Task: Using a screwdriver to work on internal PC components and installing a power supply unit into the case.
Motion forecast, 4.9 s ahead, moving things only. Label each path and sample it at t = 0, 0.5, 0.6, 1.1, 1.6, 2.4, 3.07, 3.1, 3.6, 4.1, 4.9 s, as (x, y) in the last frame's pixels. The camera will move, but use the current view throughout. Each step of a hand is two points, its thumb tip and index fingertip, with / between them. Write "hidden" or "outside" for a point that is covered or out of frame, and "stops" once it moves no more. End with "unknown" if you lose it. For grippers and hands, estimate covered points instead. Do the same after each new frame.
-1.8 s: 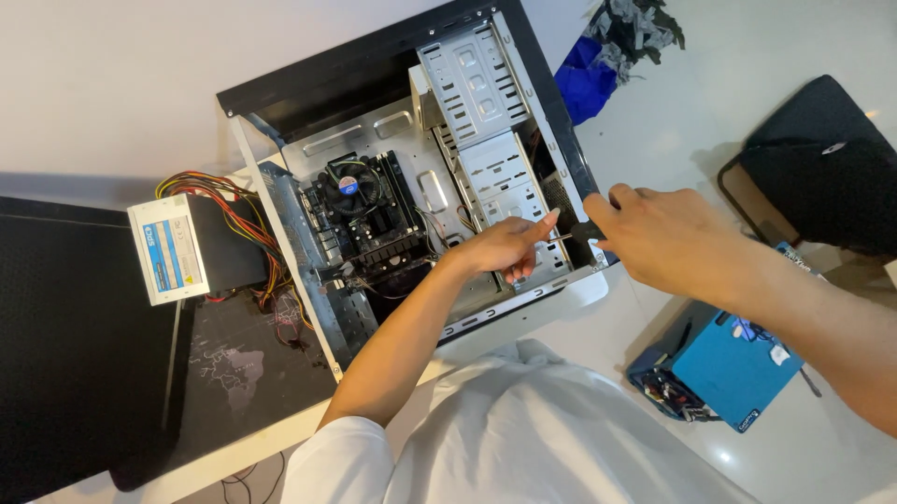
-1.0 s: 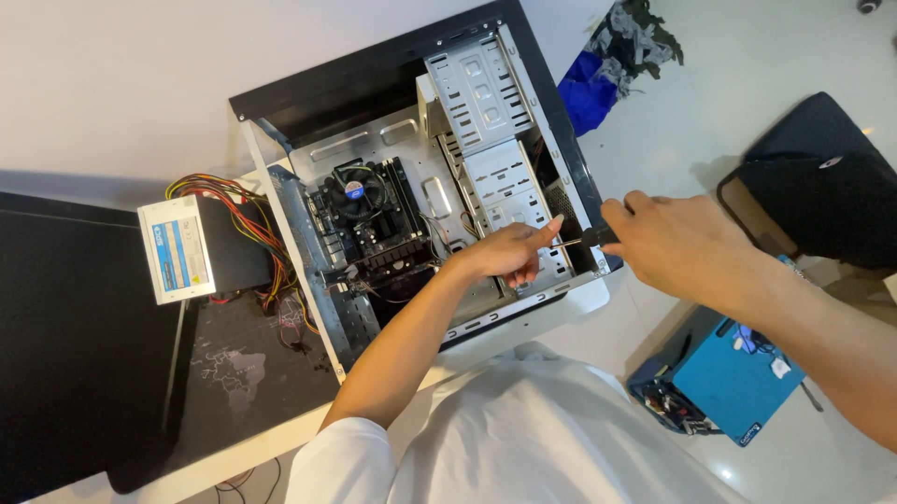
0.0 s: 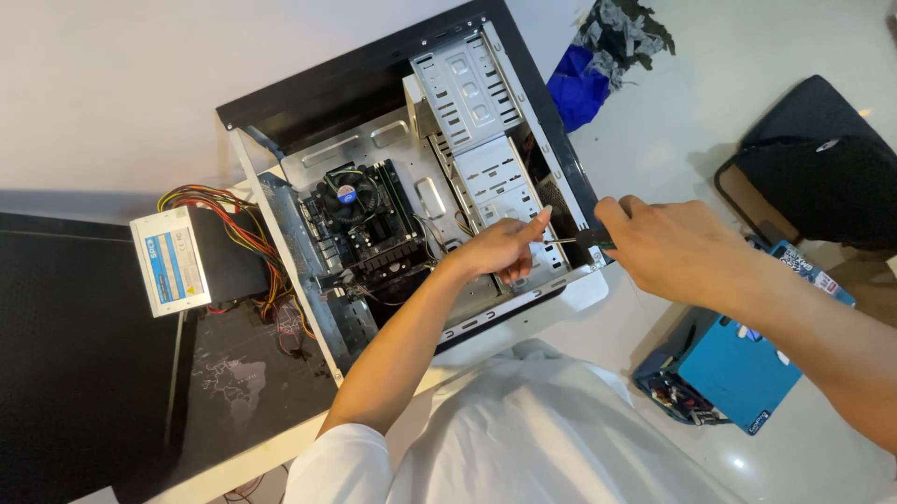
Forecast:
left hand: (551, 211)/(546, 243) (552, 212)/(545, 263) (553, 213)/(543, 269) (554, 216)/(541, 250) (551, 213)/(545, 250) (499, 225)/(467, 235) (485, 274)/(471, 234) (485, 274)/(469, 233) (490, 256)/(458, 219) (512, 331)/(457, 263) (489, 329)/(461, 269)
right hand: (611, 253)/(617, 219) (639, 251)/(587, 242) (591, 262)/(605, 218) (617, 241)/(585, 229) (610, 249)/(609, 223) (611, 240)/(617, 220) (597, 242)/(614, 212) (597, 242)/(615, 212) (603, 240)/(620, 213) (620, 246)/(628, 211) (598, 251)/(613, 216)

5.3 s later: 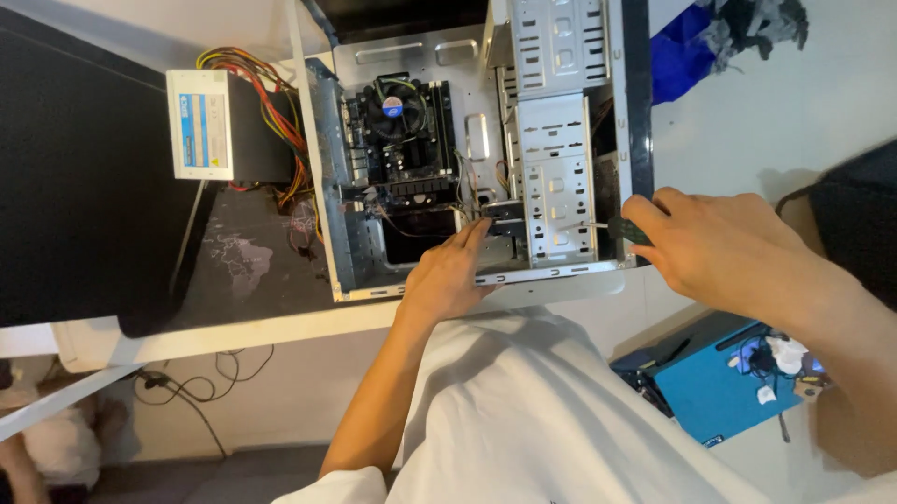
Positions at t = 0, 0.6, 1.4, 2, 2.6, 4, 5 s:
black-handled screwdriver: (618, 228) (627, 222) (622, 219) (623, 216) (625, 233) (595, 202) (597, 189)
left hand: (500, 287)/(486, 217) (500, 289)/(490, 217) (503, 288)/(489, 220) (504, 285)/(491, 217) (511, 170)/(483, 179) (512, 227)/(494, 202) (515, 227)/(499, 204)
right hand: (638, 252)/(648, 221) (639, 239)/(677, 210) (631, 231)/(674, 202) (620, 232)/(663, 202) (620, 240)/(658, 220) (642, 220)/(636, 256) (639, 206)/(647, 234)

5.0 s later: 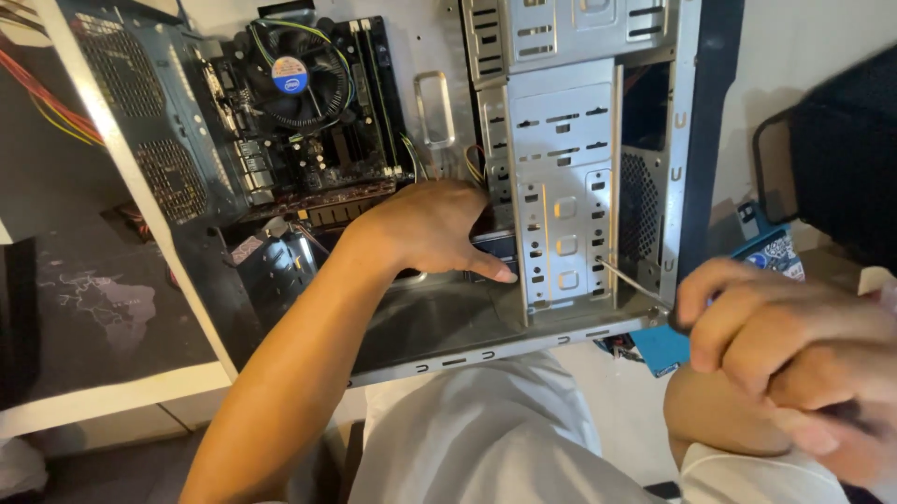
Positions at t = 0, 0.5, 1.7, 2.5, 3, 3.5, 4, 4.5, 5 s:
black-handled screwdriver: (678, 318) (689, 321) (729, 336) (696, 323) (679, 325) (692, 300) (685, 306) (684, 309) (677, 292)
left hand: (506, 281)/(477, 229) (509, 279)/(469, 239) (513, 285)/(464, 246) (514, 284)/(479, 231) (510, 284)/(471, 240) (509, 285)/(472, 232) (511, 286)/(476, 229) (511, 286)/(484, 219) (513, 291)/(484, 222)
right hand: (806, 437)/(776, 425) (816, 431)/(737, 404) (849, 407)/(833, 390) (745, 408)/(750, 337) (729, 361)/(716, 329) (775, 347)/(757, 293) (744, 341)/(748, 304) (788, 354)/(743, 325) (741, 321)/(722, 295)

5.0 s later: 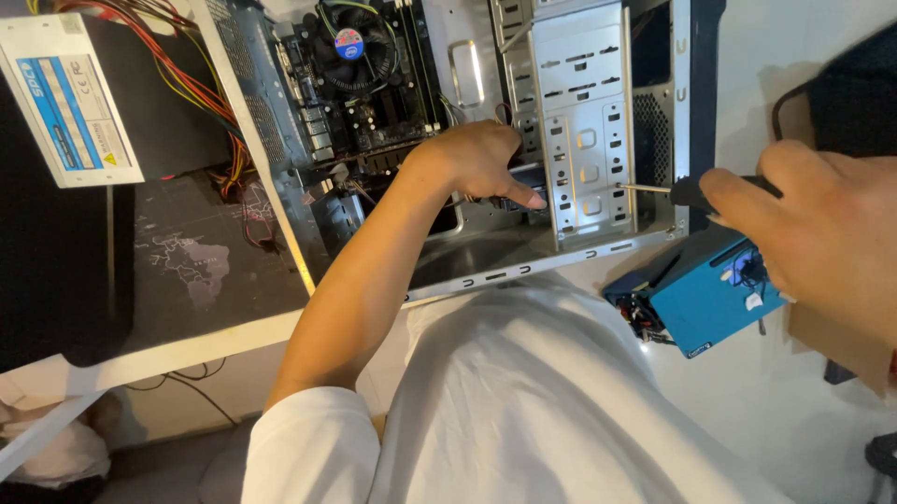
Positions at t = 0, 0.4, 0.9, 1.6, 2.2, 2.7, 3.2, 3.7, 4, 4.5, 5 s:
left hand: (539, 207)/(509, 157) (541, 205)/(498, 173) (546, 201)/(506, 166) (545, 201)/(511, 151) (545, 202)/(512, 151) (545, 200)/(509, 158) (545, 202)/(509, 156) (543, 202)/(507, 157) (543, 203)/(509, 152) (544, 202)/(513, 145) (544, 202)/(518, 145)
right hand: (748, 210)/(728, 186) (766, 248)/(715, 195) (751, 238)/(746, 197) (787, 207)/(771, 195) (725, 219)/(764, 216) (721, 216)/(751, 203) (722, 223)/(766, 201) (721, 222)/(771, 197) (797, 218)/(758, 200) (842, 214)/(759, 208) (796, 209)/(757, 201)

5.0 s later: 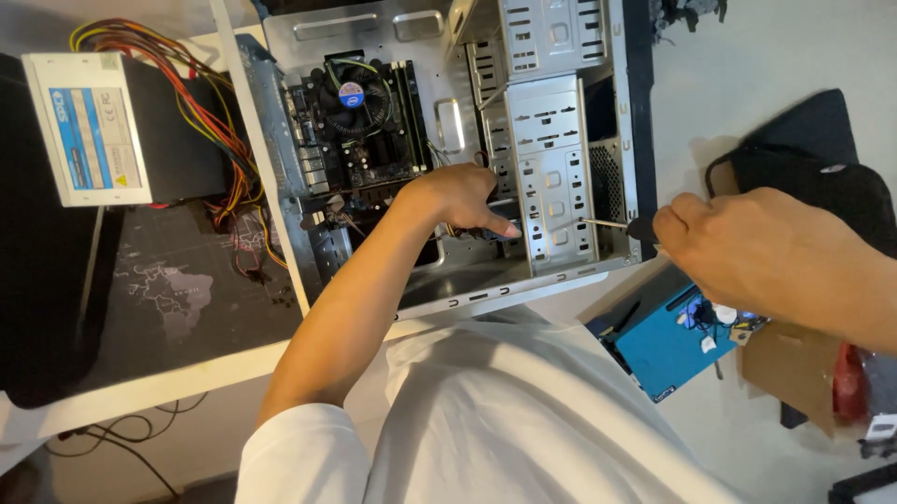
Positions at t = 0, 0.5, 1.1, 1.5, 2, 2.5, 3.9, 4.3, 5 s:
black-handled screwdriver: (639, 228) (636, 227) (638, 227) (637, 226) (651, 213) (634, 124) (626, 145) (627, 144) (650, 152)
left hand: (516, 236)/(491, 189) (517, 234)/(490, 190) (517, 234)/(492, 190) (519, 234)/(494, 186) (536, 270)/(492, 205) (524, 267)/(489, 211) (492, 207)/(482, 187) (496, 211)/(480, 190) (161, 321)/(181, 314)
right hand: (717, 241)/(688, 235) (716, 239)/(699, 241) (703, 235)/(702, 239) (668, 243)/(697, 234) (678, 241)/(708, 221) (645, 146)/(632, 158) (635, 165)/(625, 176) (638, 170)/(627, 178) (664, 170)/(631, 154)

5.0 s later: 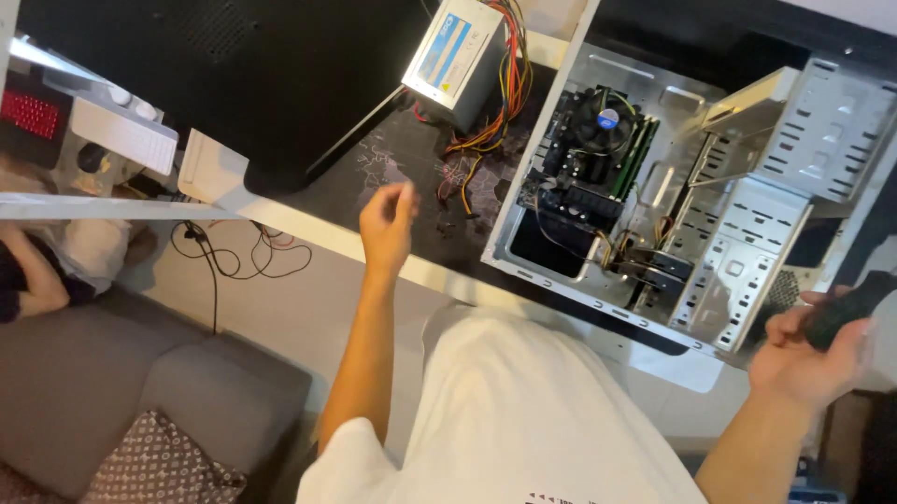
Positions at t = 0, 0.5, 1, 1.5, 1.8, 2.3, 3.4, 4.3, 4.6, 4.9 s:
black-handled screwdriver: (858, 301) (503, 273) (722, 312) (833, 433) (802, 431) (784, 408) (819, 378) (828, 270) (820, 224) (823, 221)
open black PC case: (701, 175) (701, 175) (701, 175) (713, 195) (722, 216) (715, 223) (699, 252) (653, 230) (649, 219) (656, 217)
left hand: (408, 189)/(415, 194) (514, 274)/(516, 252) (503, 200)/(487, 162) (522, 260)/(516, 203) (551, 317)/(531, 251) (590, 87)/(560, 21) (556, 160)/(537, 100) (506, 180)/(485, 175) (504, 200)/(482, 197) (508, 201)/(486, 198)
right hand: (864, 321)/(834, 293) (500, 302)/(507, 272) (697, 288)/(698, 295) (773, 374)/(804, 411) (744, 373)/(771, 410) (721, 351)/(755, 396) (751, 365)/(785, 378) (788, 293)/(822, 286) (804, 251)/(831, 242) (807, 248)/(834, 237)

